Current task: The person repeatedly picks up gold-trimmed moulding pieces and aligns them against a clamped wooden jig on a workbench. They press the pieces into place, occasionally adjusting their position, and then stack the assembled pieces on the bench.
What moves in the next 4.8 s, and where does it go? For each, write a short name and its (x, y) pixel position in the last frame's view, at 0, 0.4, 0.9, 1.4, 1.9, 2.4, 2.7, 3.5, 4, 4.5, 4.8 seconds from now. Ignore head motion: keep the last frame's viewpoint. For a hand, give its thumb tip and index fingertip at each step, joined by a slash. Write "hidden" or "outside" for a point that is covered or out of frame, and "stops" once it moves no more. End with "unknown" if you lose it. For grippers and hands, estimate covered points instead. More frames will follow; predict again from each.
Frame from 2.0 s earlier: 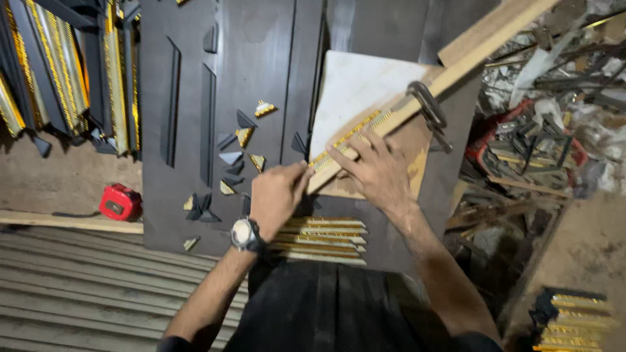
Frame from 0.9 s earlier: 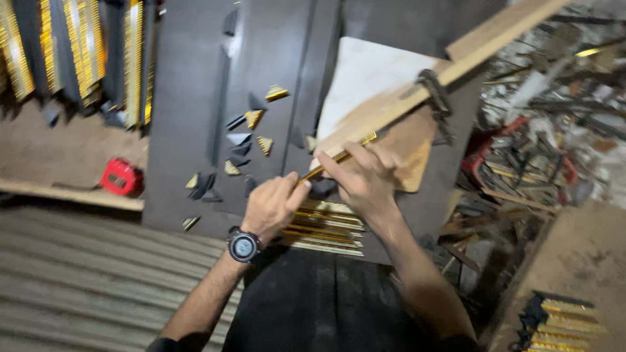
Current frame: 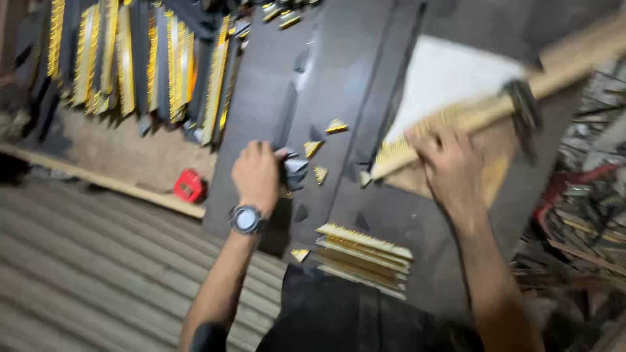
wooden jig with clamp: (469, 115) (453, 133) (453, 133) (453, 133) (453, 133) (448, 147) (444, 147) (454, 140) (454, 140) (491, 89) (447, 134)
gold-trimmed moulding piece: (425, 132) (384, 174) (368, 211) (368, 211) (368, 211) (368, 211) (368, 211) hidden hidden hidden hidden
gold-trimmed moulding piece: (287, 119) (270, 97) (367, 164) (395, 159) (429, 143) (406, 150) (406, 148) (377, 189) (388, 188) stops
gold-trimmed moulding piece: hidden hidden hidden hidden hidden hidden hidden (319, 146) (426, 146) (447, 94) (420, 134)
gold-trimmed moulding piece: hidden hidden hidden hidden hidden hidden hidden (274, 64) (274, 64) (274, 64) (260, 67)
left hand: (288, 133)/(267, 130) (263, 128)/(260, 114) (334, 180)/(346, 162) (350, 180)/(350, 165) (365, 163)/(357, 161) (216, 60)/(181, 37) (244, 95)/(232, 70) (310, 162)/(288, 147) (360, 167)/(357, 157) (341, 126)/(326, 128) (262, 104)/(252, 105)
right hand: (420, 141)/(407, 125) (404, 170)/(401, 161) (375, 197)/(384, 181) (396, 155)/(399, 143) (422, 164)/(409, 138) (411, 182)/(392, 165) (412, 178)/(393, 159) (369, 214)/(373, 199) (395, 157)/(397, 148) (437, 115)/(433, 106) (405, 165)/(406, 139)

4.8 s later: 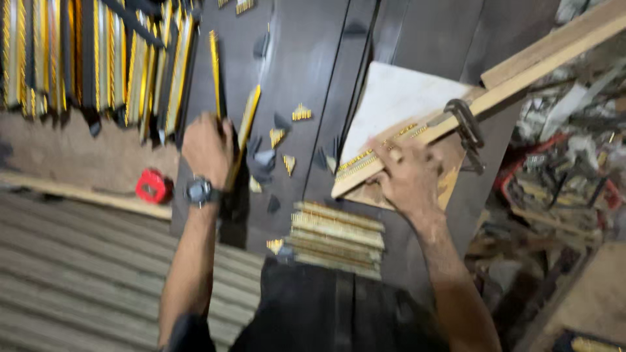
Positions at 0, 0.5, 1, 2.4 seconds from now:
wooden jig with clamp: (416, 135) (416, 139) (394, 134) (430, 132)
gold-trimmed moulding piece: (381, 150) (352, 233) (348, 246) (348, 246)
gold-trimmed moulding piece: (216, 83) (290, 189) (358, 148) (337, 241)
gold-trimmed moulding piece: (245, 129) (245, 129) (245, 129) (363, 168)
left hand: (224, 121)/(214, 124) (284, 186)/(281, 176) (320, 183)/(311, 180) (325, 181)/(323, 170)
right hand: (379, 169)/(376, 143) (342, 216)/(345, 201) (353, 189)/(352, 164) (366, 160)/(371, 148)

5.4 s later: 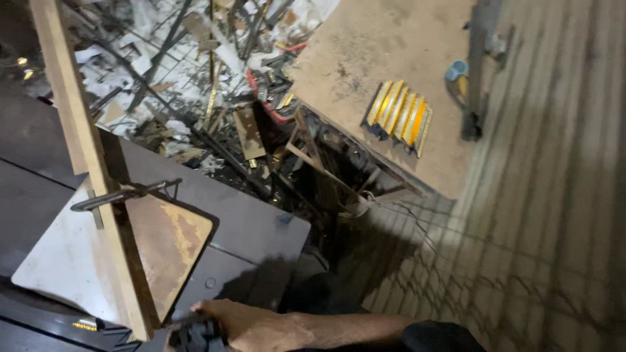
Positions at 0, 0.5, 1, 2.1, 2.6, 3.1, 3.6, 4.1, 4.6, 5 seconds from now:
wooden jig with clamp: (117, 249) (117, 249) (117, 249) (117, 249) (166, 269) (167, 246) (131, 259) (180, 295) (192, 306) (193, 308)
stack of gold-trimmed moulding pieces: (196, 334) (331, 117) (338, 94) hidden hidden hidden hidden hidden hidden hidden
left hand: (201, 320)/(144, 325) (343, 141)/(322, 121) (346, 110)/(319, 88) (341, 328)/(330, 308) outside outside outside outside outside outside
right hand: outside/(198, 323) (346, 137)/(351, 119) (382, 121)/(390, 124) (315, 229)/(303, 213) (157, 311)/(159, 276) (122, 284)/(130, 240) (81, 295)/(56, 269) (126, 334)/(123, 300) (145, 326)/(142, 295) (148, 324)/(143, 289)

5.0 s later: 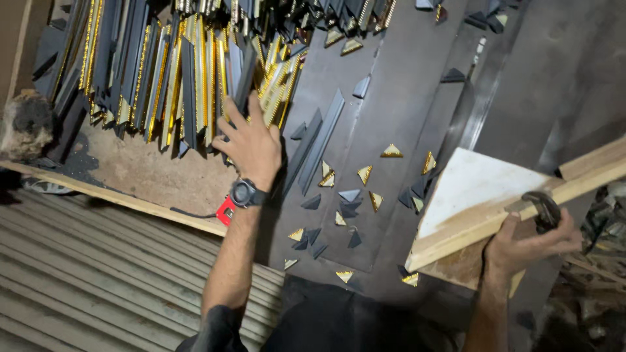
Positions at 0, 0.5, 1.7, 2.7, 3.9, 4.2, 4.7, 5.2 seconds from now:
wooden jig with clamp: (484, 223) (493, 217) (500, 214) (497, 214) (492, 225) (492, 225) (493, 217) (535, 136)
gold-trimmed moulding piece: hidden hidden (330, 116) (423, 173) (369, 226) (451, 241) (466, 229) (502, 156)
gold-trimmed moulding piece: hidden hidden hidden hidden (307, 162) (307, 162) (307, 162) (317, 135)
left hand: (274, 121)/(246, 91) (226, 106)/(184, 68) (309, 130)/(316, 115) (378, 162)/(387, 158) (336, 233)/(337, 214) (386, 240)/(390, 226) (395, 239)/(391, 230) (317, 162)/(305, 145)
right hand: (513, 214)/(557, 212) (515, 208)/(560, 206) (521, 205)/(568, 202) (520, 201)/(566, 196) (515, 268)/(540, 258) (397, 252)/(405, 227) (433, 236)/(443, 209) (488, 148)/(485, 146)

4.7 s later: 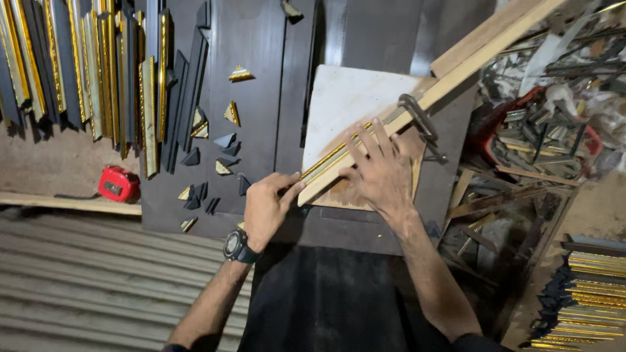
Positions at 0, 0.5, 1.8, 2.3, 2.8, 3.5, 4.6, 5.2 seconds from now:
wooden jig with clamp: (372, 137) (393, 40) (368, 125) (395, 107) (377, 112) stops
gold-trimmed moulding piece: (337, 154) (356, 68) (315, 245) stops
gold-trimmed moulding piece: (150, 117) (156, 86) (339, 134) (358, 131) (309, 214) (327, 232) stops
gold-trimmed moulding piece: hidden hidden (147, 143) (180, 150) (174, 123) (329, 142) (310, 170) (317, 219)
dark patterned moulding piece: (174, 112) (174, 112) (174, 112) (174, 112) (174, 112) (174, 112) (166, 120) (310, 155)
left hand: (302, 184)/(299, 176) (198, 122)/(178, 105) (304, 169)/(303, 161) (205, 154)/(188, 140) (188, 144)/(170, 138) (299, 172)/(297, 161) (170, 144)/(151, 130) (293, 163)/(288, 152)
right hand: (343, 172)/(346, 143) (366, 67)/(366, 67) (345, 177)/(344, 158) (359, 129)/(347, 113) (333, 206)/(325, 197) (337, 134)/(339, 127) (335, 161)/(324, 155) (329, 129)/(333, 120)

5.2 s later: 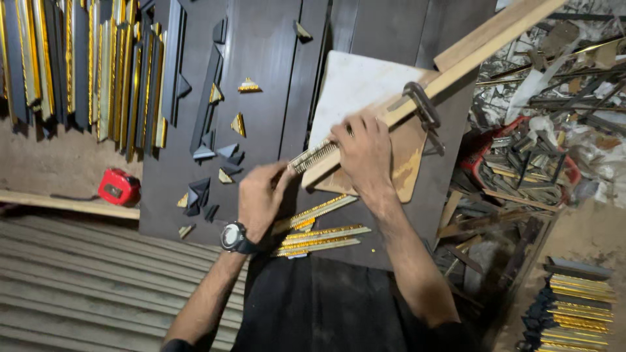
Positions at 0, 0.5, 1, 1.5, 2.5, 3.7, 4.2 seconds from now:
wooden jig with clamp: (377, 122) (396, 59) (349, 135) stops
gold-trimmed moulding piece: (315, 212) (315, 212) (315, 212) (315, 212) (315, 212) (290, 219) (291, 231)
dark patterned moulding piece: (318, 154) (347, 73) (244, 236) outside hidden hidden hidden
gold-trimmed moulding piece: hidden hidden hidden hidden hidden (149, 87) (256, 144)
left hand: (296, 170)/(291, 160) (236, 139)/(226, 136) (264, 215)/(253, 190) (60, 219)/(62, 217) (114, 47)/(79, 30) (148, 90)/(148, 74) (250, 142)/(258, 133)
right hand: (331, 139)/(334, 130) (358, 108)/(352, 100) (326, 196)/(313, 186) (354, 203)/(356, 195) (394, 199)/(395, 200) (294, 237)/(291, 212) (304, 227)/(303, 212)

